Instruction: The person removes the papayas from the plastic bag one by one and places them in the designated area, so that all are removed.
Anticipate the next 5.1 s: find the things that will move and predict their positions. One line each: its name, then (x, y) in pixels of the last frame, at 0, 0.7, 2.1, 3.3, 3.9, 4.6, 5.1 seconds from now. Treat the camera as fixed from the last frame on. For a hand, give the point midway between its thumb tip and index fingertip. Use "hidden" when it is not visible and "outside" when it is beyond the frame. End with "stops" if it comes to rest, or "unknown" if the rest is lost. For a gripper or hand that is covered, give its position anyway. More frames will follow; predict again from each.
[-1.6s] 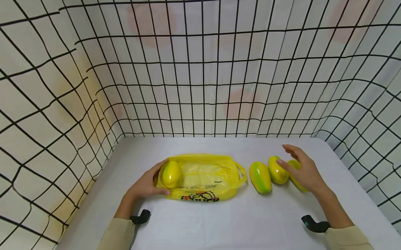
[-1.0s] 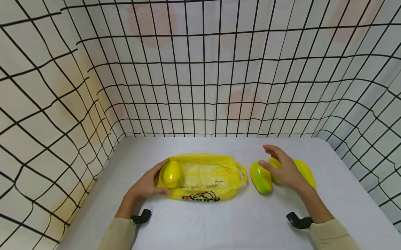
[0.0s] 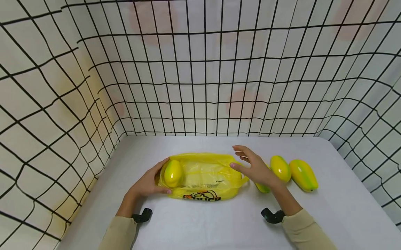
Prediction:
yellow-green papaya: (174, 174) (174, 174) (174, 174) (174, 174) (175, 173) (186, 170) (194, 168)
right hand: (234, 156) (220, 157) (193, 164) (176, 168) (176, 169) (186, 166) (194, 164)

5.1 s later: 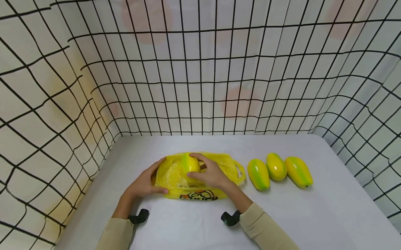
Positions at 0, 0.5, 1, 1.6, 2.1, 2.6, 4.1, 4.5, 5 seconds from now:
yellow-green papaya: (190, 167) (199, 166) (206, 164) (216, 163) (223, 161) (232, 161) (268, 156) (283, 157) (303, 156)
right hand: (191, 163) (199, 162) (207, 161) (217, 160) (224, 158) (233, 159) (271, 151) (286, 151) (304, 149)

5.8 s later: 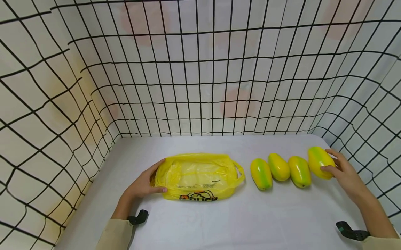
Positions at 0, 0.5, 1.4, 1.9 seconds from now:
yellow-green papaya: (321, 162) (323, 170) (322, 175) (322, 174)
right hand: (323, 155) (324, 161) (324, 167) (323, 167)

